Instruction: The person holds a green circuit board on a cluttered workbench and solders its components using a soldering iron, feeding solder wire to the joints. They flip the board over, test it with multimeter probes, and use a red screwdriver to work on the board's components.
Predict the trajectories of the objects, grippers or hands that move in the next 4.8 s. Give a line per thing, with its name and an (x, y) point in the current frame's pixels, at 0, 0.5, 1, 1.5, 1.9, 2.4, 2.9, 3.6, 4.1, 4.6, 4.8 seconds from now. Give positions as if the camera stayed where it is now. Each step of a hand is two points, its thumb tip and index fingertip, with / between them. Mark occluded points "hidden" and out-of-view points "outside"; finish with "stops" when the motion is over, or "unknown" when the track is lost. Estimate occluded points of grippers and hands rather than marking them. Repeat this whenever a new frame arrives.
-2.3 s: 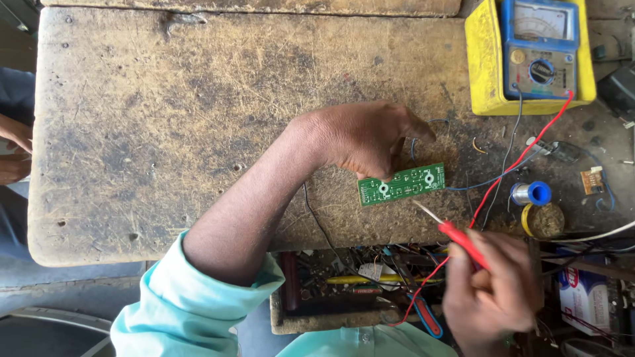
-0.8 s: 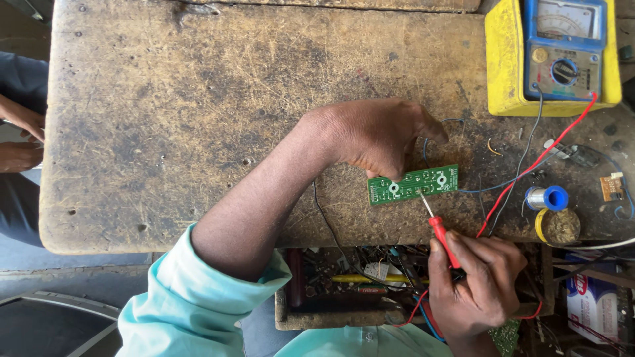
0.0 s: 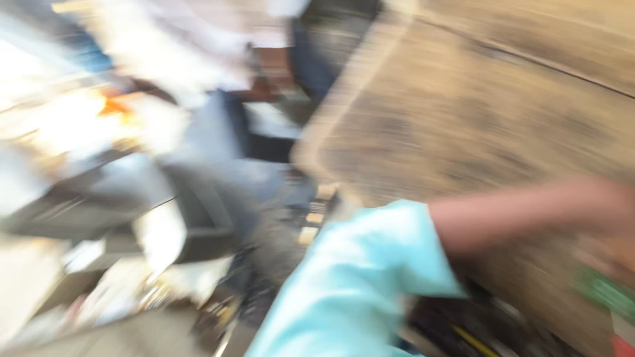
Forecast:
green circuit board: hidden hidden outside (629, 306) (627, 306) (627, 307) (629, 306) stops
small red screwdriver: hidden hidden outside outside (629, 348) (633, 350) outside (607, 340) (596, 337) outside outside

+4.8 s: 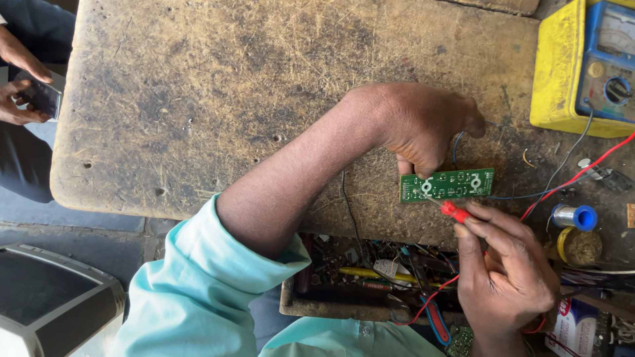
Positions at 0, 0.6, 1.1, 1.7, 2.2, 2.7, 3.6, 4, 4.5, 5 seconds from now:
green circuit board: (447, 185) (447, 185) (448, 185) (448, 185) (447, 185) (448, 186) (440, 187) (435, 185) (475, 146) (479, 136)
small red screwdriver: (455, 212) (442, 206) (448, 208) (443, 209) (444, 212) (444, 207) outside (603, 188) stops
left hand: (417, 182)/(479, 125) (416, 189)/(479, 126) (417, 187)/(479, 126) (416, 186)/(477, 125) (416, 189)/(475, 125) (416, 186)/(477, 126) (407, 171)/(477, 132) (425, 185)/(484, 147) (450, 153)/(532, 113) (453, 148)/(526, 87)
right hand: (460, 218)/(473, 214) (449, 215)/(456, 210) (455, 212)/(461, 213) (454, 217)/(456, 217) (455, 218)/(462, 208) (456, 210)/(461, 196) outside outside outside (633, 292)/outside

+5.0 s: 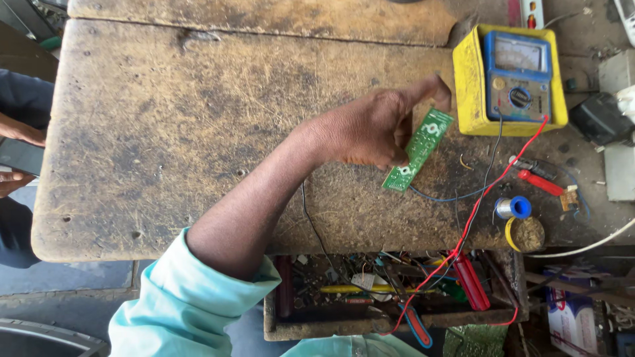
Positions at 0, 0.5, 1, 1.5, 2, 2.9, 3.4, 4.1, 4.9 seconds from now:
soldering iron: hidden (529, 276) (484, 253) (478, 252) (464, 263) (478, 241) (483, 243) (478, 242) (478, 240)
left hand: (401, 163)/(446, 105) (395, 154)/(433, 108) (391, 158)/(429, 107) (395, 157)/(437, 102) (393, 158)/(439, 110) (393, 159)/(436, 108) (391, 160)/(433, 109) (393, 159)/(433, 108) (387, 158)/(427, 112)
right hand: (595, 272)/(614, 267) (544, 290)/(568, 283) (499, 280)/(524, 271) (494, 282)/(515, 272) (480, 295)/(483, 286) (512, 251)/(512, 251) (519, 255)/(517, 258) (508, 248)/(504, 250) (510, 247)/(505, 253)

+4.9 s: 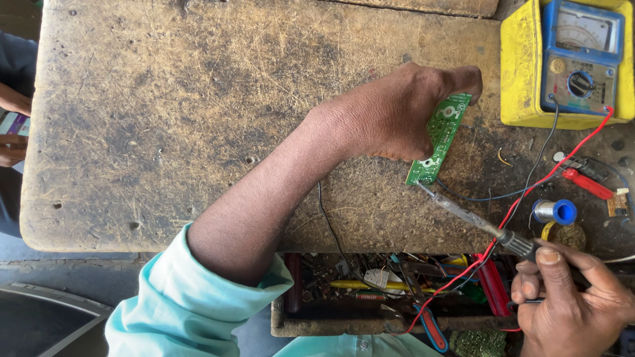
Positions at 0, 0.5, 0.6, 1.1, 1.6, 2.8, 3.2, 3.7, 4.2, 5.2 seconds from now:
soldering iron: (508, 239) (507, 239) (507, 239) (508, 239) (513, 244) (503, 257) (509, 247) (511, 244) (509, 242) (548, 250)
left hand: (415, 145)/(468, 93) (419, 146)/(473, 87) (418, 145)/(473, 88) (421, 146)/(471, 92) (420, 147)/(470, 92) (431, 158)/(492, 100) (432, 155)/(497, 100) (430, 155)/(495, 99) (431, 154)/(497, 98) (418, 144)/(486, 94)
right hand: (545, 249)/(538, 255) (545, 248)/(539, 255) (543, 247)/(538, 254) (543, 251)/(541, 255) (544, 264)/(549, 263) (520, 285)/(548, 285) (544, 271)/(560, 266) (543, 264)/(552, 252) (545, 252)/(541, 249) (600, 277)/(585, 279)

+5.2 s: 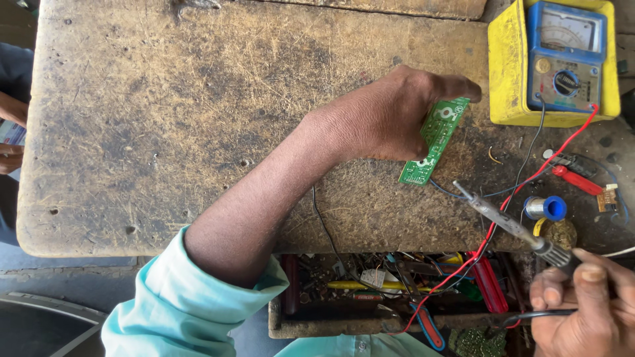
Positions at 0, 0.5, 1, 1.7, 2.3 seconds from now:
green circuit board: (435, 141) (423, 140) (412, 148) (400, 144) (399, 144)
soldering iron: (542, 246) (634, 283) outside (615, 314) (587, 302)
left hand: (412, 143)/(476, 93) (393, 149)/(467, 93) (395, 139)/(457, 105) (394, 143)/(437, 106) (395, 143)/(435, 96)
right hand: (593, 271)/(579, 273) outside outside outside (628, 316)/(604, 304)

